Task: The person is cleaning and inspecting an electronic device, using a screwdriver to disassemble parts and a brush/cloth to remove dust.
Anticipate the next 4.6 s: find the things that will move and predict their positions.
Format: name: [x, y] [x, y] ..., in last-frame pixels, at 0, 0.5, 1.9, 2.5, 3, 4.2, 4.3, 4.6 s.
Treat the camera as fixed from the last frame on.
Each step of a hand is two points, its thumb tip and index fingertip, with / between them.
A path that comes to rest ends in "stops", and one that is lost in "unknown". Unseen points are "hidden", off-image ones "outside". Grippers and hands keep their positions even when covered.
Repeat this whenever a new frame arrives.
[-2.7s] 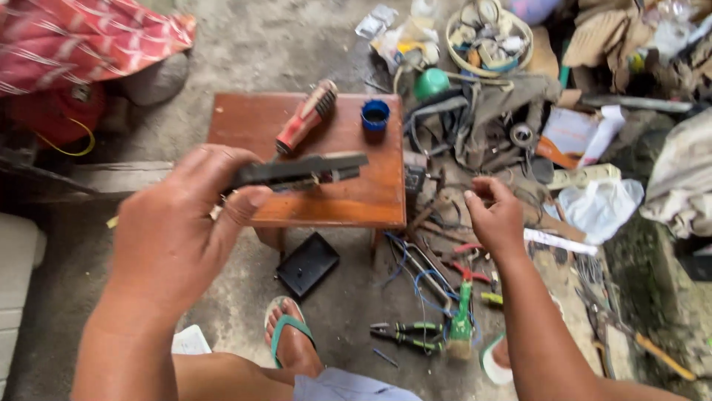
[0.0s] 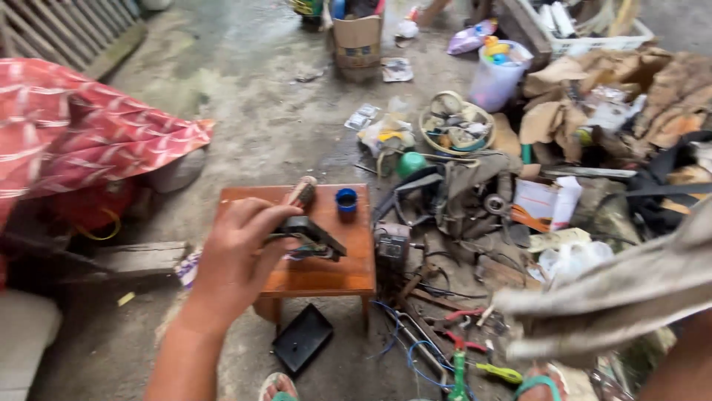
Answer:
black electronic device with exposed circuit board: [309, 237] [318, 261] [323, 260] [324, 256] [325, 262] [300, 276] [298, 274] [277, 259]
off-white cleaning cloth: [612, 295] [350, 311] [354, 288] [373, 326] [369, 324] [418, 290] [421, 290] [424, 309]
left hand: [309, 248]/[308, 215] [321, 275]/[325, 240] [326, 267]/[327, 235] [323, 261]/[322, 228] [335, 273]/[323, 234] [306, 292]/[287, 269] [304, 291]/[286, 268] [289, 273]/[262, 247]
right hand: outside/[691, 222] [351, 319]/[350, 281] [353, 304]/[349, 279] [377, 314]/[353, 295] [368, 309]/[369, 271] [460, 266]/[453, 268] [464, 270]/[461, 276] [458, 273]/[460, 264]

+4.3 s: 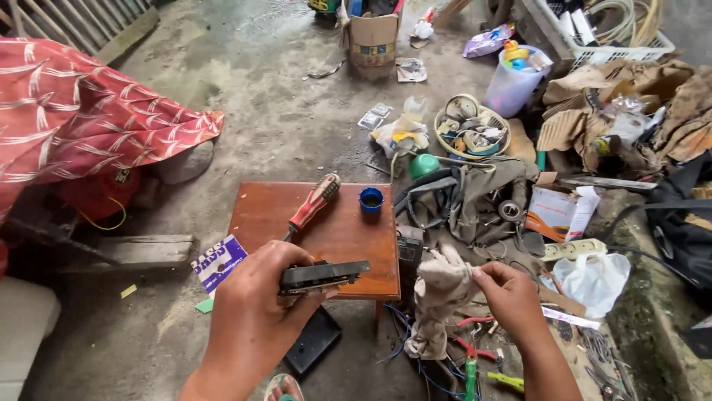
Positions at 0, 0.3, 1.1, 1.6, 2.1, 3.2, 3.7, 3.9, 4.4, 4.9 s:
black electronic device with exposed circuit board: [323, 276] [301, 260] [160, 218] [227, 225] [276, 217] [269, 212] [272, 213] [272, 213] [280, 218] [287, 229]
off-white cleaning cloth: [439, 296] [442, 316] [376, 333] [376, 333] [376, 333] [349, 260] [327, 261] [347, 272] [382, 331] [359, 338]
red-handled screwdriver: [313, 205] [313, 205] [282, 262] [404, 386] [383, 374] [383, 374] [383, 374] [383, 374] [383, 374] hidden
left hand: [327, 294]/[311, 270] [312, 275]/[286, 247] [193, 216]/[141, 201] [248, 234]/[215, 209] [287, 226]/[266, 202] [286, 223]/[262, 199] [286, 226]/[260, 203] [285, 227]/[259, 205] [288, 236]/[265, 209] [289, 249]/[285, 209]
right hand: [481, 277]/[477, 283] [475, 280]/[476, 271] [304, 264]/[302, 260] [401, 390]/[408, 380] [390, 306]/[393, 282] [320, 311]/[312, 290] [309, 310]/[307, 270] [350, 319]/[339, 287] [451, 276]/[455, 271] [370, 229]/[369, 206]

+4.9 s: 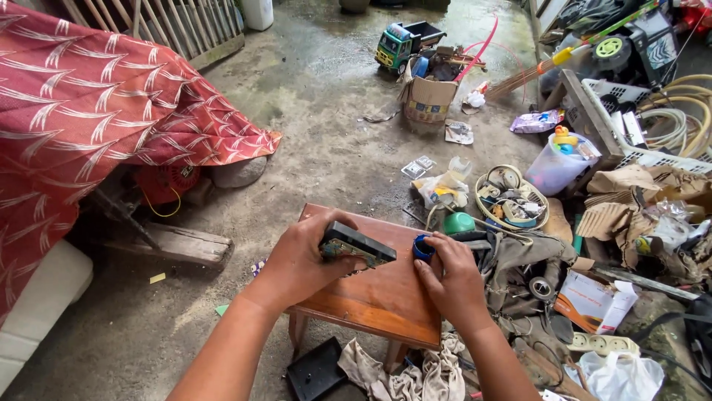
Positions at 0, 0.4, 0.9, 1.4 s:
black electronic device with exposed circuit board: [356, 247] [354, 245] [370, 256] [370, 257]
left hand: [354, 267]/[358, 228] [354, 269]/[357, 229] [373, 280]/[368, 239] [370, 281]/[369, 243]

